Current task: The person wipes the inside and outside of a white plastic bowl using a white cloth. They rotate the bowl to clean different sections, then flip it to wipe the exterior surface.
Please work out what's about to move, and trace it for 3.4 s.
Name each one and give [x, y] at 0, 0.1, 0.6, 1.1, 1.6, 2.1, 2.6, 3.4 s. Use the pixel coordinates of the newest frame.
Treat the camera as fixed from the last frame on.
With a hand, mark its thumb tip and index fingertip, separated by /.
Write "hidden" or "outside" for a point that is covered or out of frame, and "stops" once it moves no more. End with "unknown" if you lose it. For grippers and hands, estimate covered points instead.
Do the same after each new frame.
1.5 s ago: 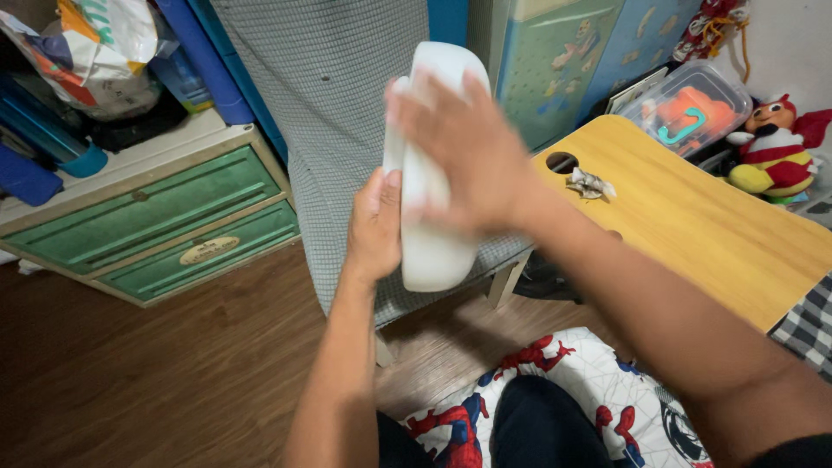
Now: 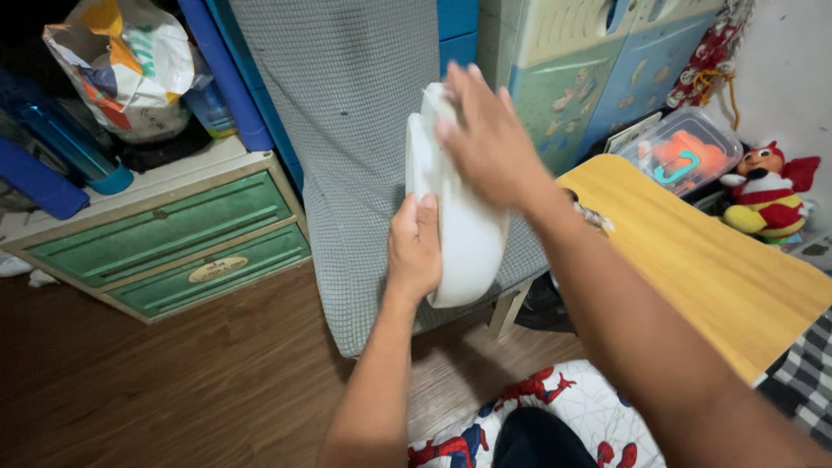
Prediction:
white plastic bowl: [458, 202] [451, 195] [460, 198] [452, 177] [440, 191] [438, 199] [450, 190] [462, 188]
white cloth: [445, 117] [444, 176] [434, 97] [457, 228] [424, 79] [453, 175] [484, 275] [526, 203]
left hand: [429, 197]/[440, 212] [427, 194]/[437, 207] [439, 196]/[447, 214] [434, 184]/[440, 200] [403, 205]/[425, 214] [400, 216]/[421, 230] [418, 205]/[432, 218] [430, 205]/[442, 217]
right hand: [440, 134]/[450, 76] [447, 207]/[454, 145] [452, 85]/[430, 68] [456, 250]/[454, 195] [442, 79]/[423, 81] [449, 201]/[451, 184] [501, 230]/[481, 208] [552, 206]/[525, 138]

